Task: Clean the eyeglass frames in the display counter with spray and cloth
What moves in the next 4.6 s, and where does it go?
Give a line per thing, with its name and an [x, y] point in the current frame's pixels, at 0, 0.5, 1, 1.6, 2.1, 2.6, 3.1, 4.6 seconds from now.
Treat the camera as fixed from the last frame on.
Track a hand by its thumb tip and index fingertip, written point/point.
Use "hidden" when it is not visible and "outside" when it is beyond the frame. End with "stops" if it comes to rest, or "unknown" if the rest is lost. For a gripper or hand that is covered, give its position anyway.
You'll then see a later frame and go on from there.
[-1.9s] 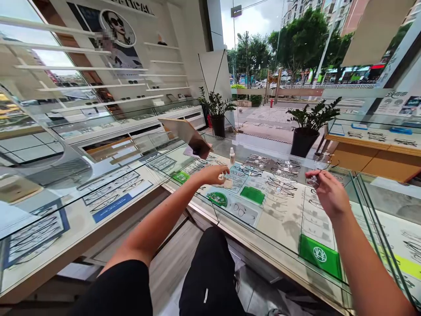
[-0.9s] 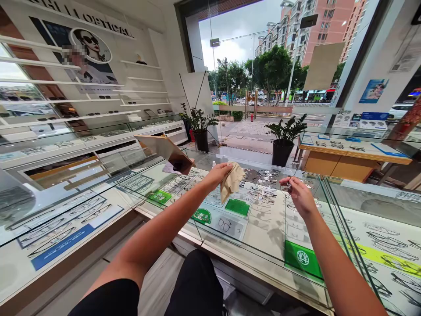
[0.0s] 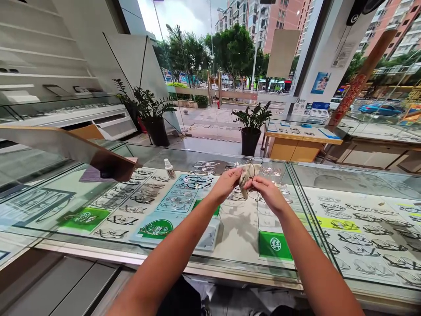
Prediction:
beige cleaning cloth: [247, 177] [244, 175] [243, 172] [242, 175] [241, 175] [238, 176] [239, 177] [238, 201]
thin round dark-rimmed eyeglasses: [251, 178] [246, 180] [246, 179] [245, 180] [245, 177] [243, 181] [242, 181] [241, 186]
left hand: [244, 169]/[248, 179] [247, 176]/[248, 182] [250, 177]/[245, 185] [249, 176]/[248, 178] [248, 179]/[246, 177] [243, 171]/[244, 178] [242, 170]/[246, 177] [252, 191]/[245, 192]
right hand: [251, 181]/[248, 188] [249, 184]/[246, 191] [247, 184]/[247, 192] [245, 185]/[243, 192] [245, 186]/[243, 192] [243, 188]/[241, 193] [245, 186]/[242, 190] [251, 178]/[250, 181]

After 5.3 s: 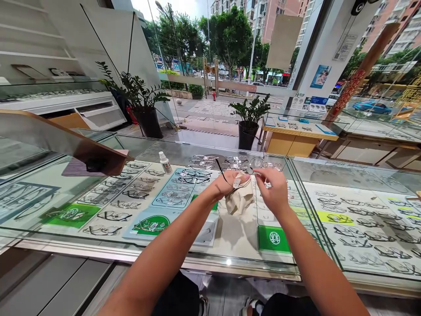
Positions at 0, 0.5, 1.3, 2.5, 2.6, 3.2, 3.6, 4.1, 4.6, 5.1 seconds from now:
beige cleaning cloth: [239, 196] [237, 194] [254, 188] [253, 190] [250, 189] [252, 189] [251, 191] [252, 190] [254, 191] [252, 185]
thin round dark-rimmed eyeglasses: [241, 176] [246, 174] [263, 172] [260, 173] [258, 173] [261, 171] [259, 171] [259, 172] [260, 171] [270, 166]
left hand: [254, 179]/[244, 186] [245, 170]/[243, 180] [255, 177]/[259, 184] [264, 184]/[262, 182] [263, 180]/[258, 182] [264, 183]/[259, 182] [257, 175]/[253, 184] [260, 181]/[256, 185] [261, 185]/[258, 185] [250, 166]/[254, 177]
right hand: [256, 175]/[252, 175] [258, 175]/[254, 177] [265, 172]/[261, 172] [261, 172]/[259, 172] [260, 172]/[259, 173] [262, 171]/[262, 171] [261, 172]/[261, 173] [261, 173]/[262, 173] [261, 172]/[260, 173] [270, 168]/[269, 169]

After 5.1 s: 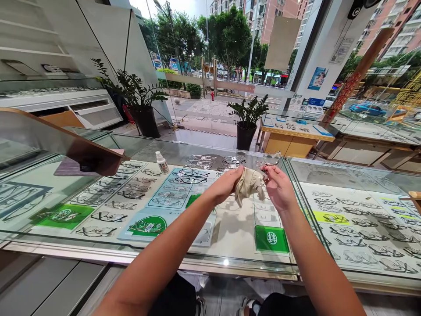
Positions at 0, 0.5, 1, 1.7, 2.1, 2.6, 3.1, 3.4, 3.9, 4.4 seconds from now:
beige cleaning cloth: [249, 185] [240, 192] [233, 201] [242, 177] [243, 178] [242, 176] [240, 179] [238, 179] [250, 213] [252, 218]
thin round dark-rimmed eyeglasses: [267, 167] [276, 162] [227, 197] [238, 184] [239, 184] [238, 186] [244, 186] [260, 174] [268, 174] [259, 178]
left hand: [247, 166]/[252, 177] [242, 166]/[242, 179] [241, 185]/[236, 189] [245, 169]/[242, 172] [245, 169]/[244, 172] [249, 177]/[245, 174] [246, 167]/[236, 178] [244, 165]/[238, 174] [263, 204]/[261, 199] [257, 186]/[250, 160]
right hand: [267, 169]/[266, 169] [275, 169]/[275, 167] [240, 195]/[233, 198] [244, 181]/[247, 186] [245, 180]/[245, 183] [244, 184]/[246, 186] [249, 182]/[252, 185] [268, 172]/[270, 175] [276, 167]/[277, 171] [263, 178]/[266, 181]

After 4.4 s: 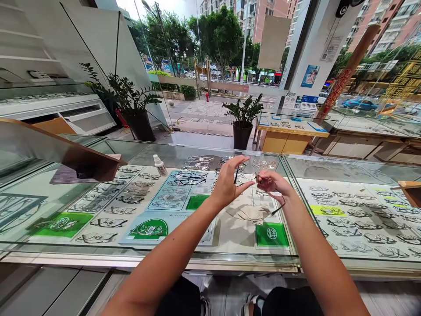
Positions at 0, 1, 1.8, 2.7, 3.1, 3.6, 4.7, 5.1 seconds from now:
thin round dark-rimmed eyeglasses: [256, 176] [254, 174] [241, 168] [249, 161] [250, 161] [254, 158] [273, 115] [271, 115]
left hand: [254, 184]/[246, 158] [256, 183]/[256, 185] [230, 156]/[228, 159] [233, 158]/[230, 161] [230, 157]/[231, 158] [231, 154]/[230, 152] [228, 111]/[231, 104] [228, 110]/[231, 103]
right hand: [260, 175]/[262, 178] [262, 168]/[262, 170] [259, 172]/[254, 162] [269, 161]/[266, 160] [272, 160]/[268, 159] [277, 154]/[277, 154] [317, 114]/[314, 109] [315, 115]/[313, 112]

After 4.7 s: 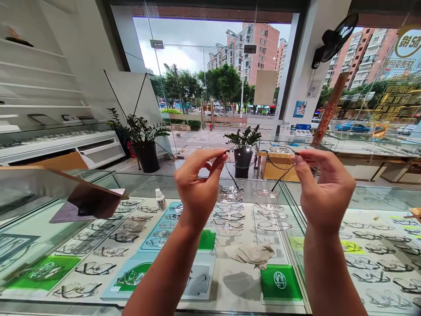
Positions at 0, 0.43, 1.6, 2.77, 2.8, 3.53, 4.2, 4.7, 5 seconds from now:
thin round dark-rimmed eyeglasses: [262, 160] [260, 160] [260, 160] [262, 162] [262, 162] [258, 159] [248, 163] [243, 170] [247, 174]
left hand: [225, 158]/[227, 153] [224, 158]/[227, 153] [226, 159]/[229, 154] [227, 157]/[227, 152] [227, 158]/[227, 152] [222, 157]/[225, 149] [225, 152]/[224, 150] [234, 159]/[231, 159] [241, 166]/[240, 164]
right hand: [299, 158]/[296, 154] [297, 159]/[295, 156] [295, 159]/[292, 156] [301, 162]/[298, 159] [301, 162]/[298, 159] [294, 161]/[292, 156] [271, 163]/[271, 164] [269, 169]/[266, 167] [258, 178]/[255, 178]

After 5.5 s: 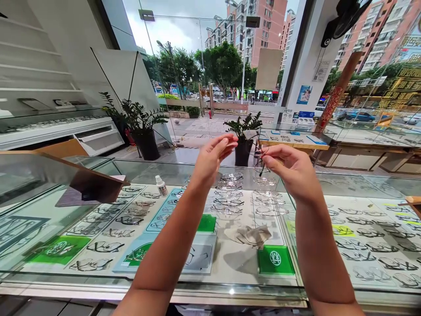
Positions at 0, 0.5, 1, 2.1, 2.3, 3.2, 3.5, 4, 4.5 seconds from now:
thin round dark-rimmed eyeglasses: [259, 154] [254, 156] [255, 153] [262, 176] [263, 181] [271, 182] [271, 182] [268, 185] [268, 185]
thin metal eyeglasses with tag: hidden hidden hidden hidden hidden hidden hidden [260, 180] [247, 174]
left hand: [231, 141]/[233, 138] [227, 136]/[244, 140] [233, 142]/[241, 146] [258, 177]/[256, 181] [255, 182]/[253, 184] [265, 184]/[265, 185] [266, 181]/[266, 181] [267, 178]/[268, 178] [250, 176]/[246, 178]
right hand: [261, 160]/[260, 159] [256, 160]/[256, 159] [255, 155]/[256, 156] [307, 173]/[308, 190] [307, 174]/[300, 182] [306, 175]/[298, 180] [305, 175]/[299, 180] [295, 182]/[298, 180] unknown

